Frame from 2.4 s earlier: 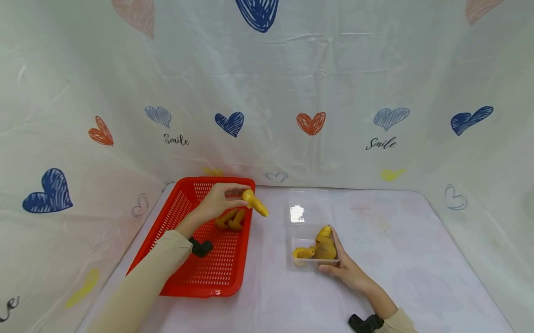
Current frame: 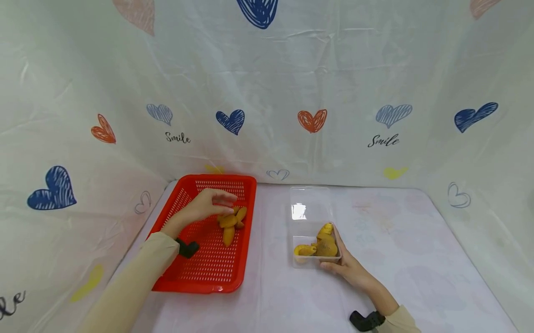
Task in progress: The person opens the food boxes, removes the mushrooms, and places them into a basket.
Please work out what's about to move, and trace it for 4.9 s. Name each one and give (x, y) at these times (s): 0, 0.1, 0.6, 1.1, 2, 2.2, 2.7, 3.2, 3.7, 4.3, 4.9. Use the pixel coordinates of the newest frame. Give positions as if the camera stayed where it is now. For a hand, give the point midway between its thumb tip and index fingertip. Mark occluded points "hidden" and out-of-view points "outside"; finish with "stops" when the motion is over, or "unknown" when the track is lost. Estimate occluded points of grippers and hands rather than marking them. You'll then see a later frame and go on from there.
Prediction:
mushroom with large brownish cap: (326, 247) (326, 247) (326, 247) (326, 247) (326, 247) (326, 247) (330, 246) (329, 247) (329, 245) (323, 232) (298, 203)
left hand: (232, 207) (236, 205) (262, 202) (298, 216) (322, 240) (323, 243) (326, 248) (329, 250) (329, 248) (322, 228) (293, 199)

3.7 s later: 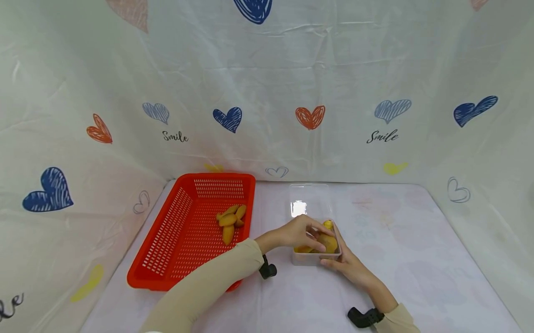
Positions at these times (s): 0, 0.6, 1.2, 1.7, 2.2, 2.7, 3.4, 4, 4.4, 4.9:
mushroom with large brownish cap: (329, 242) (323, 230) (296, 201) (264, 193) (239, 187) (229, 187) (225, 192) (238, 201) stops
left hand: (329, 246) (321, 226) (291, 197) (258, 188) (230, 183) (219, 183) (218, 191) (218, 194) (221, 189) (238, 180)

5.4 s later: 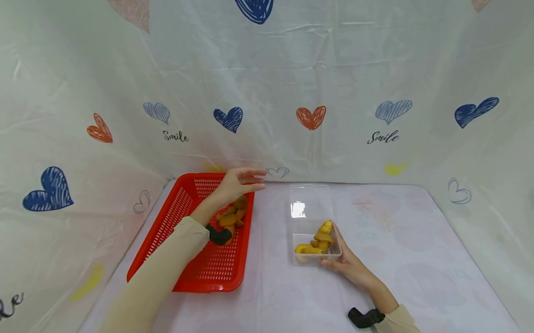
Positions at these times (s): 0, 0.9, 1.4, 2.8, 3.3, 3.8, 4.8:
yellow mushroom with tan cap: (323, 240) (323, 240) (323, 240) (326, 240) (327, 242) (326, 237) (270, 187)
left hand: (262, 179) (313, 214) (325, 232) (327, 240) (328, 245) (328, 237) (264, 179)

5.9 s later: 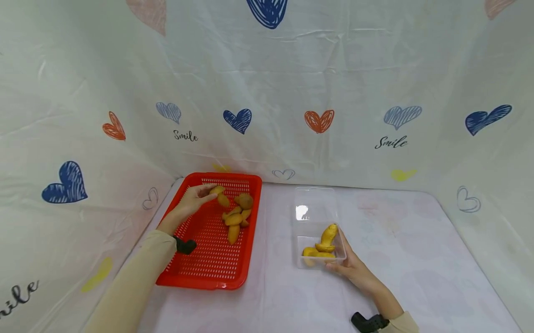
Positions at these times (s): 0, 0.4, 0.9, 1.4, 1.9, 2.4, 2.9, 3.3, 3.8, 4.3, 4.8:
left hand: (213, 190) (214, 198) (211, 195) (236, 186) (280, 191) (313, 217) (324, 230) (329, 233) (329, 235) stops

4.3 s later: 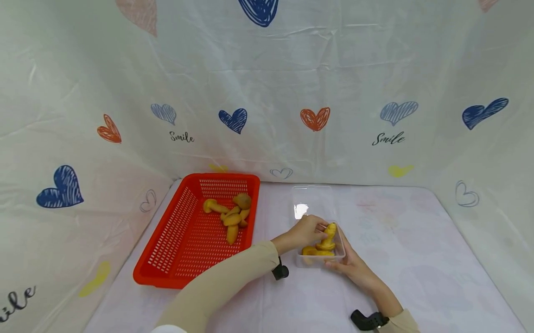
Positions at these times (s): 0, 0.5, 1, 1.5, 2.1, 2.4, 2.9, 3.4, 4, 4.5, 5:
bright yellow mushroom with flat cap: (329, 237) (329, 237) (329, 227) (317, 212) (268, 195) (245, 194) (216, 204) (211, 220) stops
left hand: (328, 234) (331, 234) (331, 221) (318, 206) (267, 186) (243, 186) (213, 197) (209, 214) (211, 204) (244, 192) (279, 198)

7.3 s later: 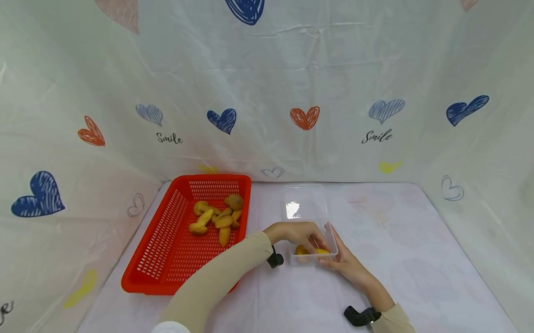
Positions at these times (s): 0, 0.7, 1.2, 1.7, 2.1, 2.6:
yellow mushroom with slender stem: (311, 251) (316, 243) (308, 227) (279, 215) (250, 211) (220, 221)
left hand: (322, 257) (328, 244) (320, 225) (289, 210) (257, 205) (227, 216)

